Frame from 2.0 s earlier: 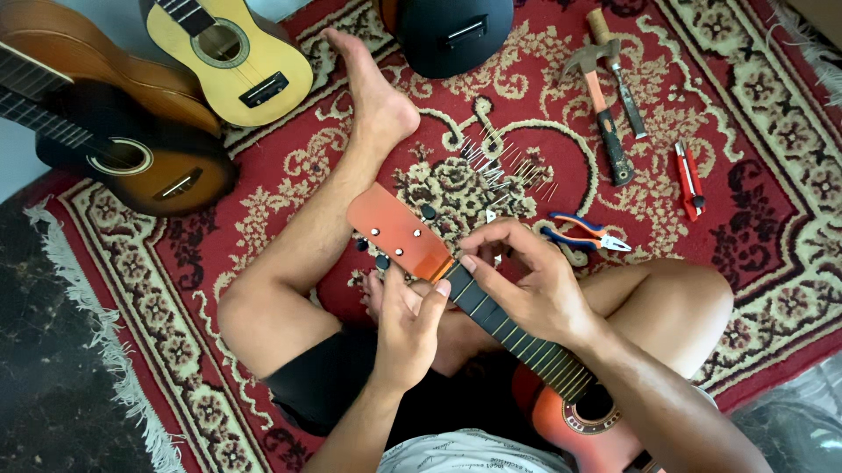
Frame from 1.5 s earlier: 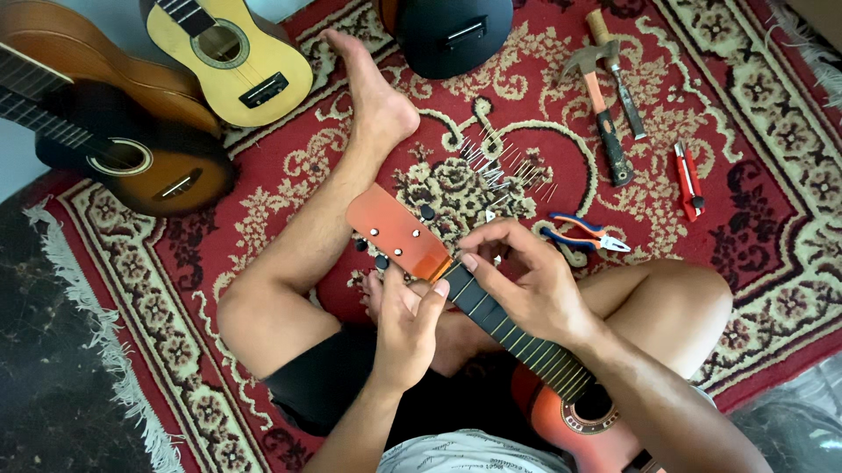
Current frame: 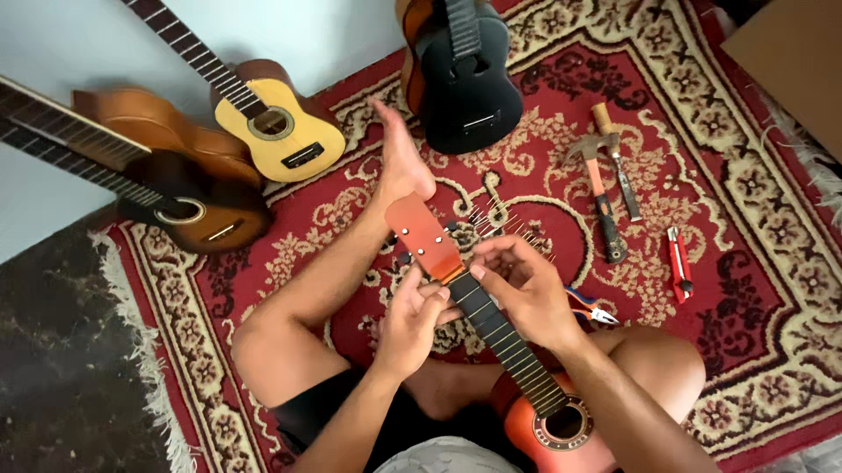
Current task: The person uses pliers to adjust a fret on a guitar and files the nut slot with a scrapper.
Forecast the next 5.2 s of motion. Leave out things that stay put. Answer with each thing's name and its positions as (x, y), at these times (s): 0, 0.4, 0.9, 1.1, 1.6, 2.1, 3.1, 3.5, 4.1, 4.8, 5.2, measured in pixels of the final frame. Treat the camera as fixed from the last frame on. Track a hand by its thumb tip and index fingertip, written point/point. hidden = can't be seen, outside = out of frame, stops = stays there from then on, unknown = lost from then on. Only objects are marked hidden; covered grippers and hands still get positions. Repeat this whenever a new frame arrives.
red-orange ukulele: (516, 357) (511, 356) (514, 363) (514, 365) (518, 366) (519, 369) (516, 371) (518, 371) (511, 427) outside outside
left hand: (445, 290)/(430, 248) (448, 292)/(434, 245) (449, 296)/(436, 251) (450, 294)/(434, 249) (457, 291)/(437, 246) (463, 295)/(439, 247) (456, 298)/(437, 249) (453, 304)/(438, 257) (441, 343)/(418, 283) outside outside
right hand: (474, 270)/(477, 244) (471, 274)/(479, 243) (476, 280)/(477, 251) (474, 279)/(476, 247) (477, 280)/(480, 247) (478, 283)/(480, 248) (471, 289)/(478, 250) (471, 287)/(479, 251) (467, 340)/(465, 324) outside outside

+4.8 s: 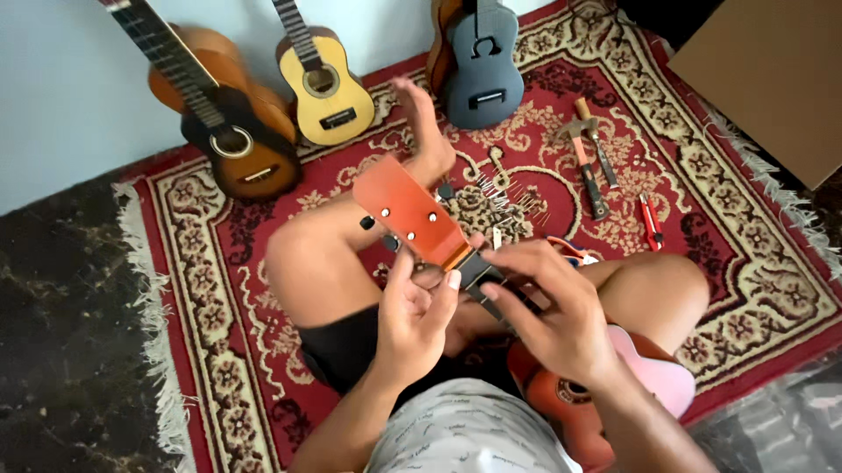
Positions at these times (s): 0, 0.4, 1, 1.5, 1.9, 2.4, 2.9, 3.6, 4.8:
red-orange ukulele: (533, 322) (535, 337) (510, 258) (534, 187) (537, 180) (528, 175) stops
left hand: (464, 275)/(433, 214) (454, 286)/(448, 232) (451, 208)/(449, 174) (475, 132)/(456, 109) (470, 130)/(445, 123) (461, 148)/(451, 140) (462, 149)/(453, 142) (463, 141)/(457, 132) (465, 140)/(457, 133)
right hand: (482, 287)/(483, 256) (490, 308)/(488, 265) (477, 213)/(468, 183) (493, 135)/(486, 117) (489, 123)/(480, 114) (483, 119)/(472, 114) (477, 125)/(476, 128) stops

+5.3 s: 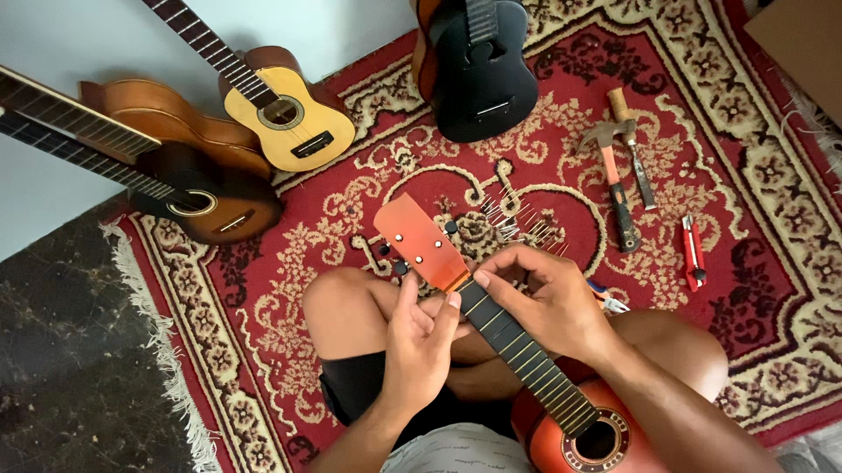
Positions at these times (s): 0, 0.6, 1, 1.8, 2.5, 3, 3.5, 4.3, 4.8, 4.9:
left hand: (456, 295)/(450, 263) (456, 297)/(452, 267) (452, 300)/(445, 264) (456, 308)/(467, 293) (456, 305)/(461, 286) (456, 308)/(453, 291) (463, 312)/(461, 305) (455, 311)/(435, 296) (454, 307)/(432, 298) (459, 305)/(436, 298)
right hand: (480, 274)/(480, 280) (478, 274)/(477, 277) (482, 273)/(480, 274) (491, 287)/(486, 280) (490, 296)/(488, 286) (494, 293)/(475, 287) (496, 300)/(479, 290) (500, 281)/(495, 251) stops

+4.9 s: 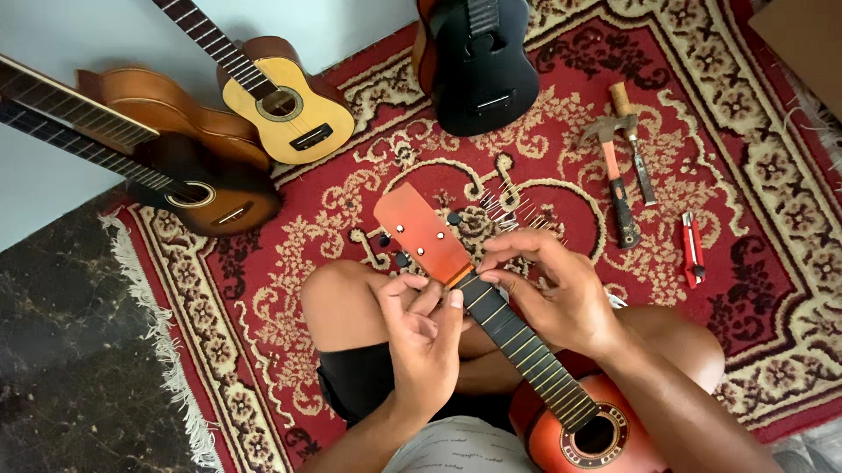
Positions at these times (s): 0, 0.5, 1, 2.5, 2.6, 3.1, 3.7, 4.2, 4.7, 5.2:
right hand: (499, 275)/(491, 246) (492, 278)/(498, 239) (485, 277)/(491, 238) (485, 272)/(491, 242) (485, 272)/(490, 242) (484, 270)/(496, 243) (489, 270)/(496, 243) (484, 276)/(495, 244) (481, 274)/(491, 244) (477, 277)/(479, 245)

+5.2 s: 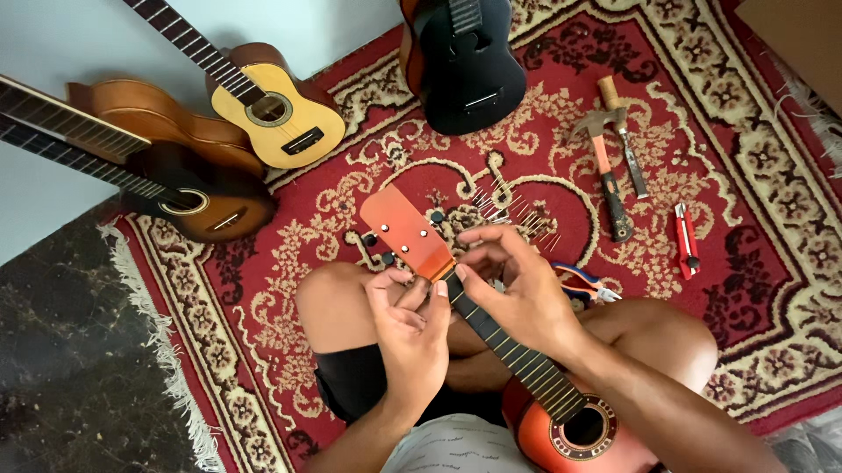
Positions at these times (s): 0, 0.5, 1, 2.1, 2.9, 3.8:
red-orange ukulele: (524, 360) (523, 359) (521, 360) (518, 361) (512, 358) (495, 349)
blue and orange pliers: (583, 285) (583, 285) (583, 285) (583, 285) hidden (502, 248)
left hand: (441, 287)/(413, 282) (434, 295)/(412, 273) (446, 286)/(450, 254) (436, 284)/(448, 262) (425, 284)/(437, 268) (430, 286)/(440, 263)
right hand: (460, 273)/(461, 241) (460, 272)/(468, 237) (459, 273)/(469, 238) (598, 179)/(598, 168) (548, 270)/(559, 250) (548, 250)/(543, 221)

